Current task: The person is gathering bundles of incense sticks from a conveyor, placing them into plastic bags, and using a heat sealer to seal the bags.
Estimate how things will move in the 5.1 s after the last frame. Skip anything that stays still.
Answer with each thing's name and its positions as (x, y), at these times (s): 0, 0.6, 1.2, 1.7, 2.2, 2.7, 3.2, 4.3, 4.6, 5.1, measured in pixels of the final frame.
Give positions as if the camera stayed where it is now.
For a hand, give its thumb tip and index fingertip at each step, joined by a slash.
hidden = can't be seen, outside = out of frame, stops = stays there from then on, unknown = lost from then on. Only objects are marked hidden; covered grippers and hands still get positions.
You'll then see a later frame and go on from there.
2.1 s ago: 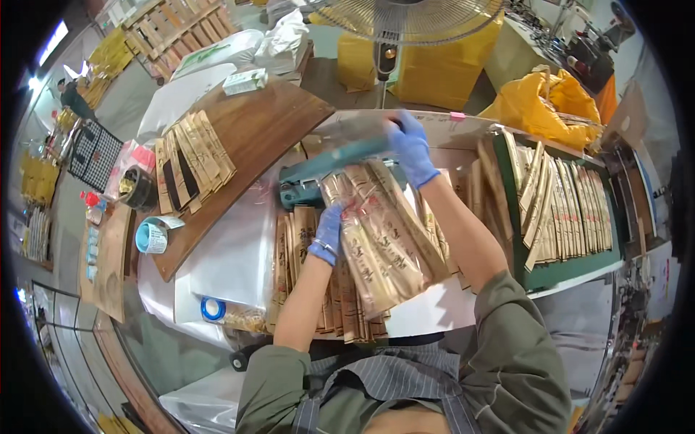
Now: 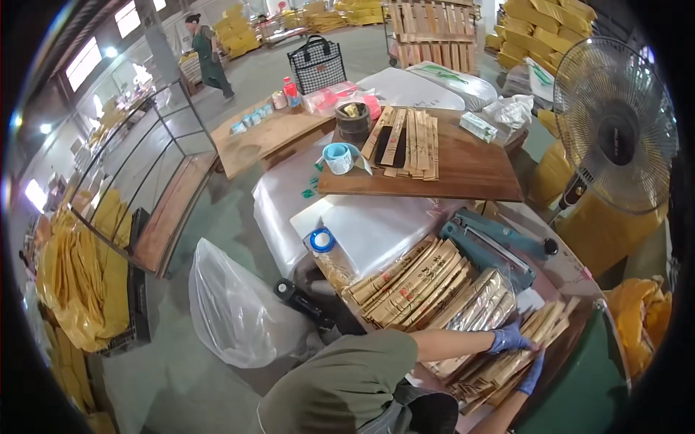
bundle of paper-sleeved sticks: (516, 353) (616, 369) (405, 356) (374, 323) (381, 327) (377, 374) outside (584, 367) (516, 335) (481, 289)
small clear plastic bag: hidden hidden (383, 226) (412, 246) (404, 250) (458, 287) (461, 415) (528, 361) (489, 341) (462, 296)
left hand: (536, 348)/(528, 314) (514, 386)/(572, 319) (393, 265)/(393, 258) (408, 274)/(404, 272) (388, 257)/(392, 243) (423, 320)/(435, 315) (407, 406)/(422, 405) (498, 399)/(537, 352) (516, 314)/(514, 307) (475, 267)/(470, 270)
right hand: (544, 350)/(536, 345) (535, 389)/(593, 358) (455, 326)/(447, 319) (402, 285)/(400, 291) (438, 309)/(429, 310) (469, 338)/(468, 315) outside (553, 346)/(558, 353) (545, 230)/(550, 233) (539, 247)/(541, 244)

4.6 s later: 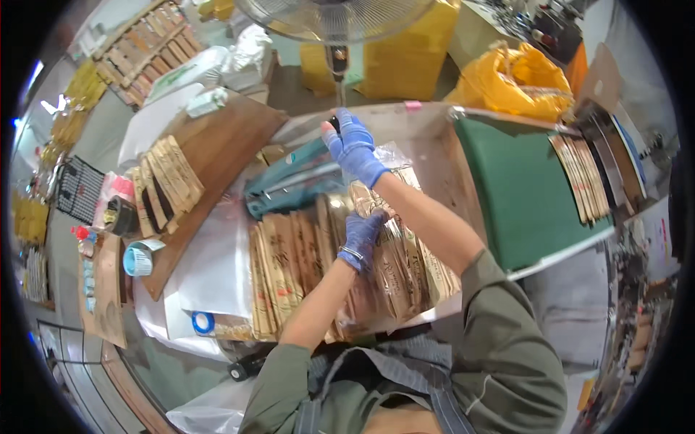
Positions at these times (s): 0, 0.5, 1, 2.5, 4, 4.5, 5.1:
bagged bundle of paper-sleeved sticks: (429, 260) (429, 260) (366, 251) hidden hidden hidden hidden
bundle of paper-sleeved sticks: (391, 255) (330, 249) (298, 276) outside hidden hidden hidden
bundle of paper-sleeved sticks: (288, 266) (288, 266) (288, 266) (288, 266) (313, 262) (318, 282) (344, 346)
small clear plastic bag: (391, 250) (330, 244) (296, 270) outside hidden hidden hidden
large translucent plastic sack: (212, 410) (212, 410) (212, 410) outside (230, 418) stops
left hand: (386, 209)/(378, 204) (311, 215)/(313, 218) (260, 237)/(268, 231) outside/(211, 430) (310, 248)/(275, 246) (328, 327)/(285, 257) (323, 320)/(331, 315)
right hand: (332, 126)/(341, 123) (346, 139)/(346, 135) (376, 243)/(379, 231) outside/(237, 427) (316, 238)/(335, 229) (329, 337)/(333, 249) (318, 303)/(307, 302)

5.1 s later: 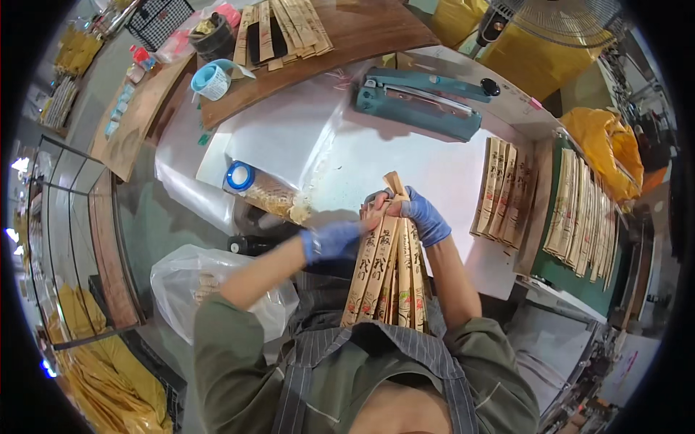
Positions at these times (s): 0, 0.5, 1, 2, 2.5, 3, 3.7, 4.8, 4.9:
bundle of paper-sleeved sticks: (388, 266) (369, 265) (390, 270) (412, 291) (478, 257) (476, 197) (404, 162) (387, 167) (387, 167)
bundle of paper-sleeved sticks: (503, 192) (503, 192) (503, 192) (503, 192) (503, 192) (503, 192) (503, 192) (483, 172) (482, 169)
small clear plastic bag: hidden (330, 139) (353, 159) (419, 255) (473, 245) (475, 178) (404, 158) (389, 163) (389, 163)
left hand: (384, 229)/(381, 232) (359, 185)/(353, 187) (341, 191)/(341, 176) (385, 303)/(414, 303) (409, 125)/(413, 121) (468, 204)/(475, 183) (362, 129)/(368, 127) (500, 158)/(478, 139) (493, 153)/(473, 137)
right hand: (395, 209)/(379, 204) (369, 202)/(364, 205) (401, 207)/(393, 211) (441, 296)/(424, 284) (525, 216)/(535, 217) (501, 114)/(509, 107) (473, 93)/(472, 91) (505, 157)/(509, 158) (501, 154)/(507, 159)

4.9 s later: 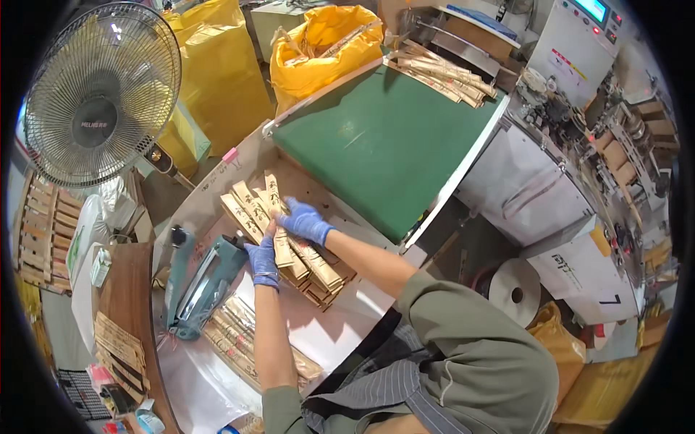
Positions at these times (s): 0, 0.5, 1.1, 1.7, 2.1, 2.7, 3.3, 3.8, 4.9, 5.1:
bundle of paper-sleeved sticks: (285, 239) (286, 280) (287, 329) (324, 403) (321, 405) (319, 405) (335, 409) (356, 358) (273, 318) (292, 302)
small clear plastic bag: hidden hidden hidden (208, 397) (209, 384) (219, 392) (232, 390) (330, 339) (255, 303) (284, 294)
left hand: (270, 224)/(256, 226) (275, 269)/(258, 251) (298, 356)/(248, 293) (226, 402)/(222, 401) (243, 386)/(249, 390) (222, 399)/(229, 399) (289, 402)/(272, 387) (341, 373)/(344, 357) (271, 298)/(246, 285) (261, 279)/(253, 271)
right hand: (276, 211)/(289, 197) (274, 260)/(268, 251) (317, 365)/(259, 295) (259, 380)/(263, 384) (252, 394)/(261, 394) (247, 387)/(258, 390) (261, 387)/(255, 386) (361, 334)/(345, 327) (198, 249)/(200, 240) (175, 233)/(179, 230)

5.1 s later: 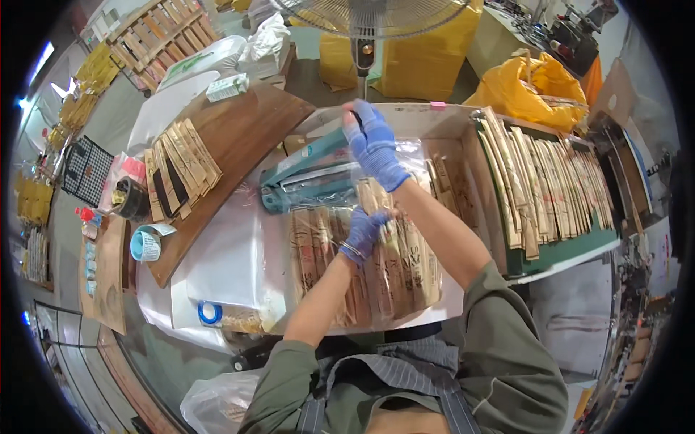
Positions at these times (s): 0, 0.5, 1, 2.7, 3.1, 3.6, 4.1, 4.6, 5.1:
bundle of paper-sleeved sticks: (400, 250) (333, 246) (343, 290) (217, 426) (235, 414) hidden hidden hidden hidden
bundle of paper-sleeved sticks: (538, 184) (538, 184) (538, 184) (538, 184) (538, 184) (538, 184) (454, 213) (428, 211) (418, 310)
small clear plastic bag: (400, 239) (332, 241) (342, 286) (217, 426) (235, 414) hidden hidden hidden hidden
large translucent plastic sack: (220, 401) hidden hidden (217, 417) (227, 415) (208, 421) stops
left hand: (394, 213)/(389, 201) (325, 243)/(298, 215) (401, 266)/(397, 224) (152, 399)/(152, 398) (162, 395)/(158, 394) (239, 318)/(225, 298) (427, 204)/(409, 191) (436, 182)/(406, 173) (407, 326)/(399, 299)
right hand: (363, 117)/(365, 118) (379, 141)/(375, 141) (350, 326)/(363, 298) (266, 426)/(258, 421) (277, 421)/(278, 410) (309, 320)/(304, 295) (512, 168)/(515, 168) (451, 176)/(457, 179) (418, 321)/(416, 293)

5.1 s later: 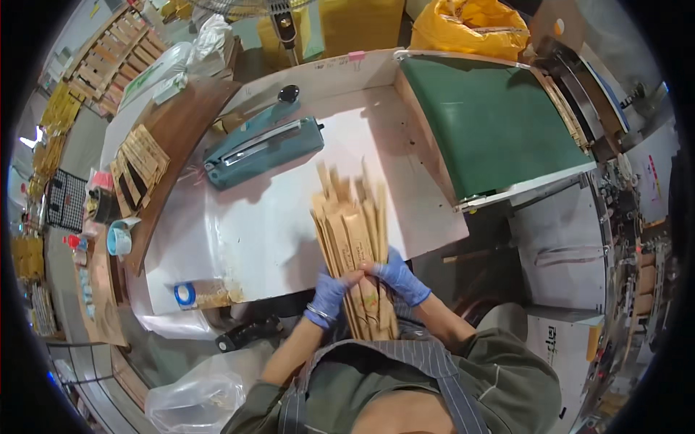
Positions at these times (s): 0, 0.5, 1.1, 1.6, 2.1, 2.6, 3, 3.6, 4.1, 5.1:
bundle of paper-sleeved sticks: (354, 250) (306, 203) (273, 261) (288, 305) (289, 304) (324, 302) (332, 315) (337, 323) (237, 268) (279, 198)
small clear plastic bag: hidden hidden hidden (196, 241) (227, 245) (247, 236) (255, 239) (339, 284) (275, 216) (296, 197)
teal heat sealer: (262, 146) (262, 146) (262, 146) (262, 146) (262, 146) (262, 146) (262, 146) (262, 146) (262, 146) (245, 152)
left hand: (360, 274)/(350, 249) (330, 265)/(281, 163) (302, 228)/(316, 191) (203, 256)/(197, 254) (219, 262)/(219, 265) (257, 262)/(247, 247) (261, 261)/(251, 241) (327, 324)/(333, 307) (215, 187)/(216, 179) (269, 169)/(275, 164)
right hand: (365, 265)/(363, 239) (344, 256)/(354, 141) (293, 227)/(280, 176) (281, 239)/(279, 249) (266, 247)/(265, 255) (306, 230)/(298, 240) (317, 232)/(306, 242) (362, 272)/(352, 255) (329, 190)/(343, 184) (262, 90)/(264, 86)

